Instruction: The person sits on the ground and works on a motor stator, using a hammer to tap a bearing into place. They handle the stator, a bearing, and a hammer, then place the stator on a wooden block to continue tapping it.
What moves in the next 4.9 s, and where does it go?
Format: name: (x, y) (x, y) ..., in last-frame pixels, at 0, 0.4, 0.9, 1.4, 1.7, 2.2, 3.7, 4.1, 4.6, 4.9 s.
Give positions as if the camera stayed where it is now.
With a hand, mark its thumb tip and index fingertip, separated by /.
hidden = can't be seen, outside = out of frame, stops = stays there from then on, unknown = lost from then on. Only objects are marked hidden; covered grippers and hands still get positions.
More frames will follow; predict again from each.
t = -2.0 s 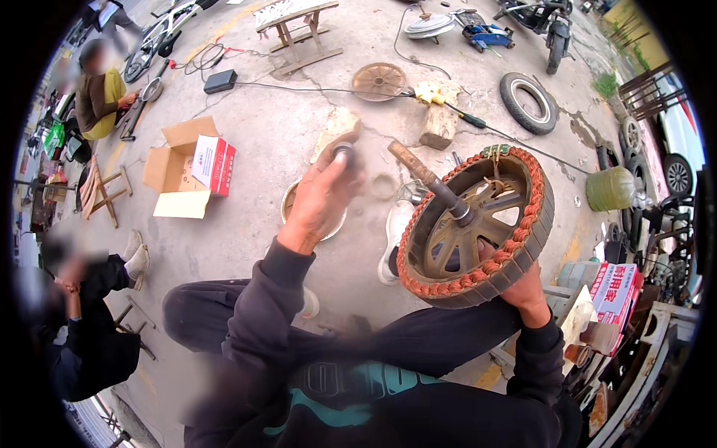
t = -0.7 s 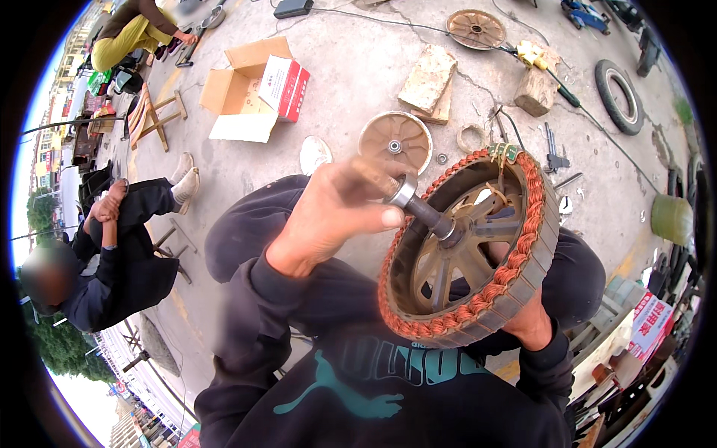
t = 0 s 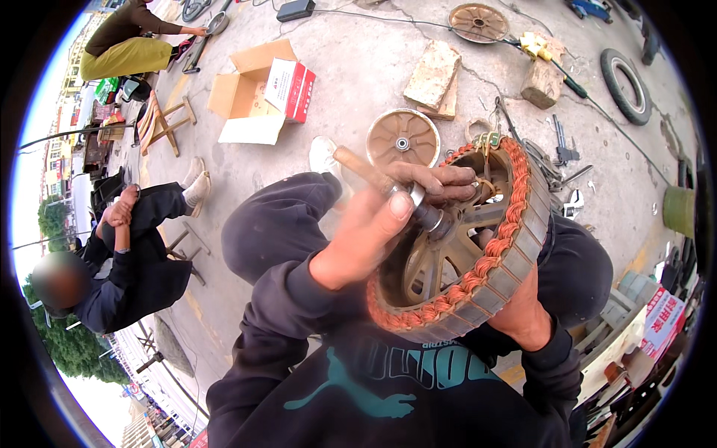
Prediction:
copper-wound motor stator with axle: (459, 237) (456, 249) (493, 266) (494, 247) (502, 248) (501, 229) (490, 257) (475, 247) (411, 261) (406, 251)
steel ball bearing: (416, 199) (425, 128) (427, 97) (428, 83) stops
steel ball bearing: (402, 143) (402, 143) (402, 143) (402, 143) (402, 143) (402, 143) (461, 208) (452, 220) hidden hidden
left hand: (399, 200)/(446, 179) (403, 254)/(406, 193) (331, 168)/(320, 163) (434, 87)/(433, 71) (407, 90)/(406, 78) (401, 154)/(402, 139) (441, 220)/(447, 193) (430, 211)/(422, 160) (378, 262)/(400, 237) (377, 257)/(391, 234)
right hand: (455, 269)/(456, 252) (463, 279)/(463, 258) (502, 284)/(500, 276) (504, 265)/(505, 267) (515, 274)/(506, 271) (507, 250)/(508, 249) (487, 292)/(495, 287) (482, 275)/(486, 271) (460, 296)/(465, 279) (466, 295)/(466, 267)

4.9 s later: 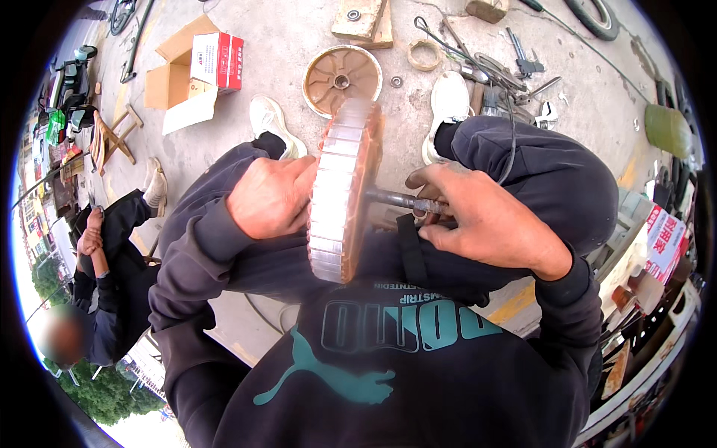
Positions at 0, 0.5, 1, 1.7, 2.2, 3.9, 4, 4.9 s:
copper-wound motor stator with axle: (345, 190) (344, 182) (407, 184) (413, 199) (368, 152) (431, 7) stops
steel ball bearing: hidden hidden (315, 199) hidden hidden hidden hidden (243, 105)
left hand: (317, 206)/(326, 175) (311, 206)/(315, 180) (336, 229)/(327, 194) (350, 218)/(333, 198) (314, 208)/(300, 191) (255, 129)/(258, 114) (255, 128)/(258, 113) (256, 118)/(249, 108)
right hand: (428, 229)/(421, 195) (390, 221)/(419, 203) (439, 223)/(459, 204) (444, 229)/(437, 211) (430, 207)/(414, 185) (431, 10)/(435, 14) (432, 9)/(435, 13) (447, 35)/(445, 29)

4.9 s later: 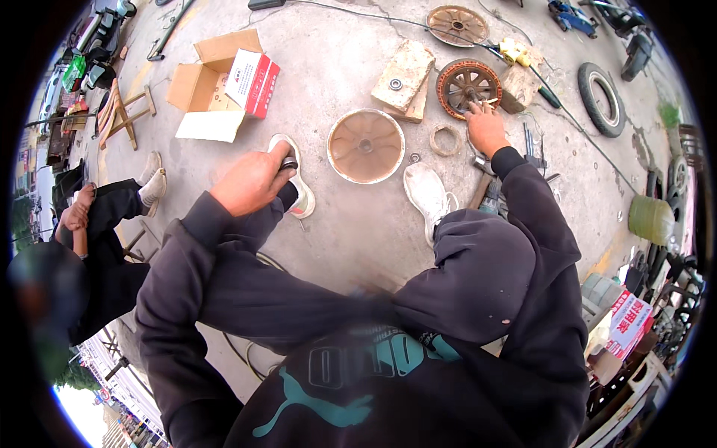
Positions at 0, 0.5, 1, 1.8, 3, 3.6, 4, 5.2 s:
steel ball bearing: (289, 164) (355, 158) (363, 147) stops
ball-peen hammer with wooden handle: (484, 179) (484, 179) (485, 185) (444, 181) (384, 145) (377, 155) (368, 135) (379, 147)
left hand: (289, 172)/(284, 158) (354, 161)/(352, 154) (360, 152)/(359, 146) (355, 147)/(351, 138) (180, 193)/(168, 176) (173, 196)/(157, 177) (173, 193)/(156, 170) (344, 171)/(336, 177)
right hand: (472, 122)/(471, 115) (454, 188)/(465, 175) (472, 211)/(483, 195) (442, 201)/(451, 211) (382, 163)/(400, 169) (379, 167)/(397, 172) (374, 158)/(393, 160) (381, 163)/(398, 170)

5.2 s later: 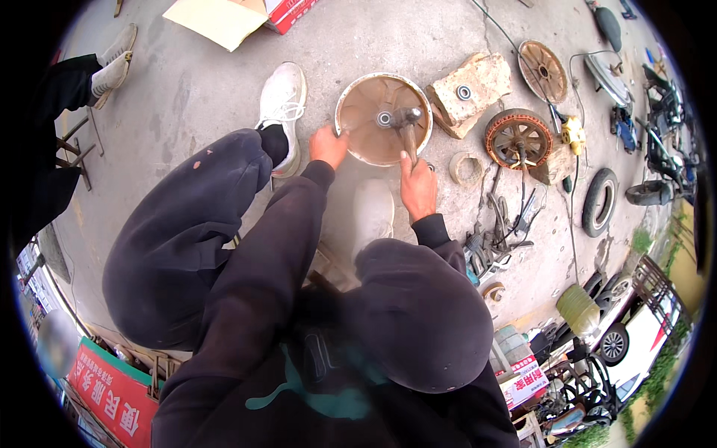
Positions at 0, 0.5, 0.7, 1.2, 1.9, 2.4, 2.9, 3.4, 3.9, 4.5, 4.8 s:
steel ball bearing: (464, 92) (464, 92) (464, 92) (464, 92) (464, 92) (464, 92) (464, 92) (464, 92) (464, 92) (464, 92) (455, 79)
steel ball bearing: (384, 119) (384, 119) (384, 119) (384, 119) (384, 119) (384, 119) (384, 119) (371, 111) (359, 104) (336, 56) (336, 56)
round motor cover with white rim: (383, 119) (379, 117) (382, 116) (384, 116) (388, 115) (387, 110) (387, 120) (380, 118) (358, 104) (336, 56) (336, 56)
ball-peen hammer with wooden handle: (408, 134) (403, 124) (396, 134) (395, 138) (404, 142) (400, 127) (412, 141) (395, 123) (419, 171) (449, 234) (456, 235)
left hand: (349, 132)/(334, 133) (343, 125)/(332, 124) (347, 125)/(334, 124) (352, 138)/(337, 136) (352, 131)/(339, 132) (354, 128)/(340, 129) (353, 136)/(340, 134) (353, 138)/(339, 137) (324, 121)/(311, 126) (454, 98)/(463, 72) (455, 89)/(458, 73)
right hand: (402, 154)/(412, 167) (397, 148)/(410, 161) (393, 153)/(405, 165) (391, 159)/(403, 173) (397, 162)/(407, 174) (391, 149)/(403, 163) (397, 157)/(408, 172) (390, 151)/(404, 160) (411, 193)/(413, 205) (437, 236)/(436, 232) (574, 86)/(582, 98)

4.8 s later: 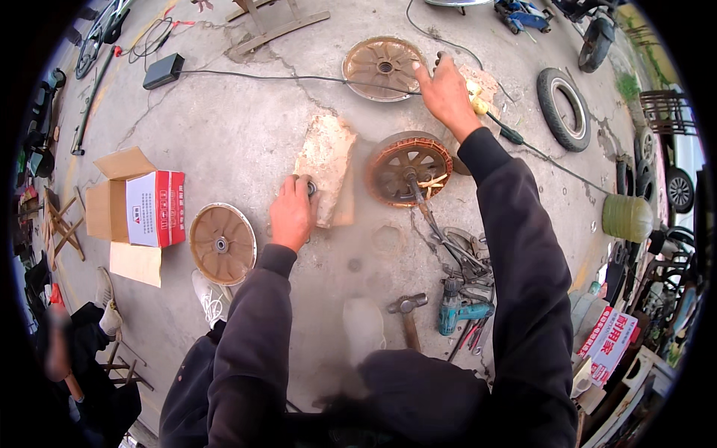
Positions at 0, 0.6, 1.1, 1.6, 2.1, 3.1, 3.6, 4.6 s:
steel ball bearing: (309, 188) (315, 184) (251, 289) (305, 293) (306, 285) (290, 290) (290, 290) hidden
rusty round motor cover: (384, 68) (395, 29) (377, 245) (311, 279) (309, 280) (302, 262) (307, 265) hidden
ball-peen hammer with wooden handle: (409, 323) (409, 323) (409, 323) (409, 323) (409, 323) (424, 308) (330, 358) (270, 395)
left hand: (317, 195)/(307, 179) (325, 190)/(308, 177) (262, 283)/(251, 278) (310, 296)/(299, 281) (312, 290)/(304, 282) (284, 284)/(279, 279) (296, 286)/(291, 278) unknown
right hand: (415, 67)/(441, 63) (420, 12)/(431, 12) (453, 219)/(463, 212) (340, 262)/(348, 256) (370, 287)/(377, 271) (439, 323)/(447, 312) (376, 342)/(388, 337) (269, 369)/(282, 365)

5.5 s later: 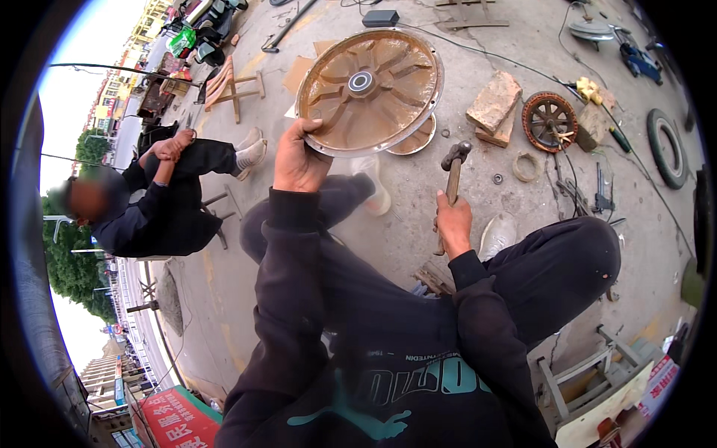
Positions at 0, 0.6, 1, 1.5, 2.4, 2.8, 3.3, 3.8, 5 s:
steel ball bearing: (361, 82) (451, 171) (451, 171) (451, 171) (451, 171) (451, 171) (428, 149) (346, 91) hidden
rusty round motor cover: (367, 91) (456, 177) (455, 174) (463, 178) (463, 181) (459, 182) (430, 152) (353, 96) (368, 146)
ball-peen hammer with wooden handle: (453, 181) (492, 193) (481, 183) (492, 173) (487, 196) (505, 202) (525, 224) stops
pale worn wooden block: (494, 101) (494, 101) (494, 101) (494, 101) (494, 101) (494, 101) (494, 101) (495, 103) (442, 223)
left hand: (315, 121)/(327, 104) (435, 196)/(437, 191) (442, 188)/(440, 188) (448, 193)/(440, 195) (444, 192)/(439, 195) (442, 194)/(437, 193) (417, 172)/(417, 169) (360, 126)/(366, 121) (368, 182)/(375, 174)
right hand: (440, 192)/(441, 207) (473, 203)/(479, 212) (461, 192)/(471, 202) (466, 183)/(478, 195) (464, 197)/(478, 205) (483, 204)/(495, 216) (485, 139)/(522, 144) (480, 132)/(521, 122) (436, 117)/(432, 105)

